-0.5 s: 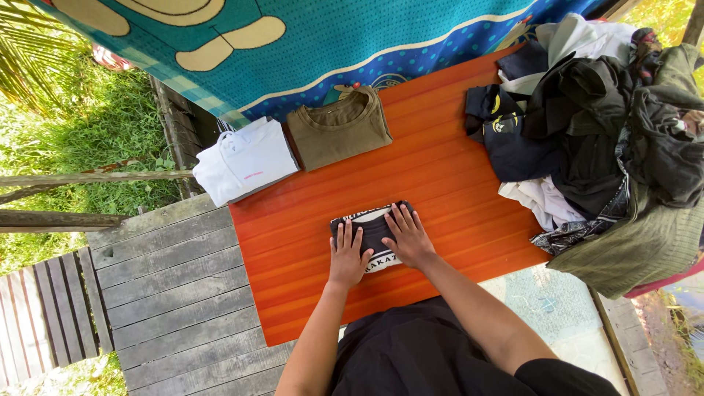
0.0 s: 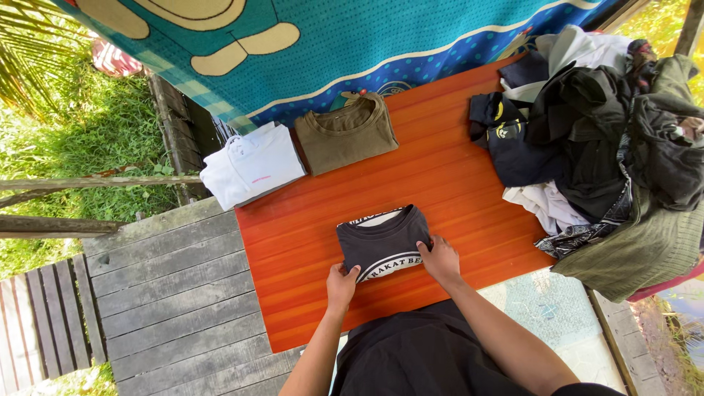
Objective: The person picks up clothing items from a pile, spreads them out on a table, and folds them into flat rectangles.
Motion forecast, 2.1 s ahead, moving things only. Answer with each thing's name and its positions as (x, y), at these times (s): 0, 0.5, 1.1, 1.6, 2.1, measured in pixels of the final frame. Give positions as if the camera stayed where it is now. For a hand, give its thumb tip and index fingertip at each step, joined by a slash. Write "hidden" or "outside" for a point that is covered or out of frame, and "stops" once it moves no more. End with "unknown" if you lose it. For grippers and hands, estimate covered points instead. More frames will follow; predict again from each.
folded black T-shirt with white print: (384, 242) (377, 246) (349, 154) (352, 143) (351, 142)
left hand: (357, 265)/(347, 263) (346, 252)/(347, 248) (311, 156)/(311, 156) (350, 157)/(340, 136) (353, 163)/(337, 143)
right hand: (420, 243)/(434, 235) (410, 238)/(407, 242) (389, 126)/(391, 124) (359, 142)/(370, 116) (366, 156)/(369, 131)

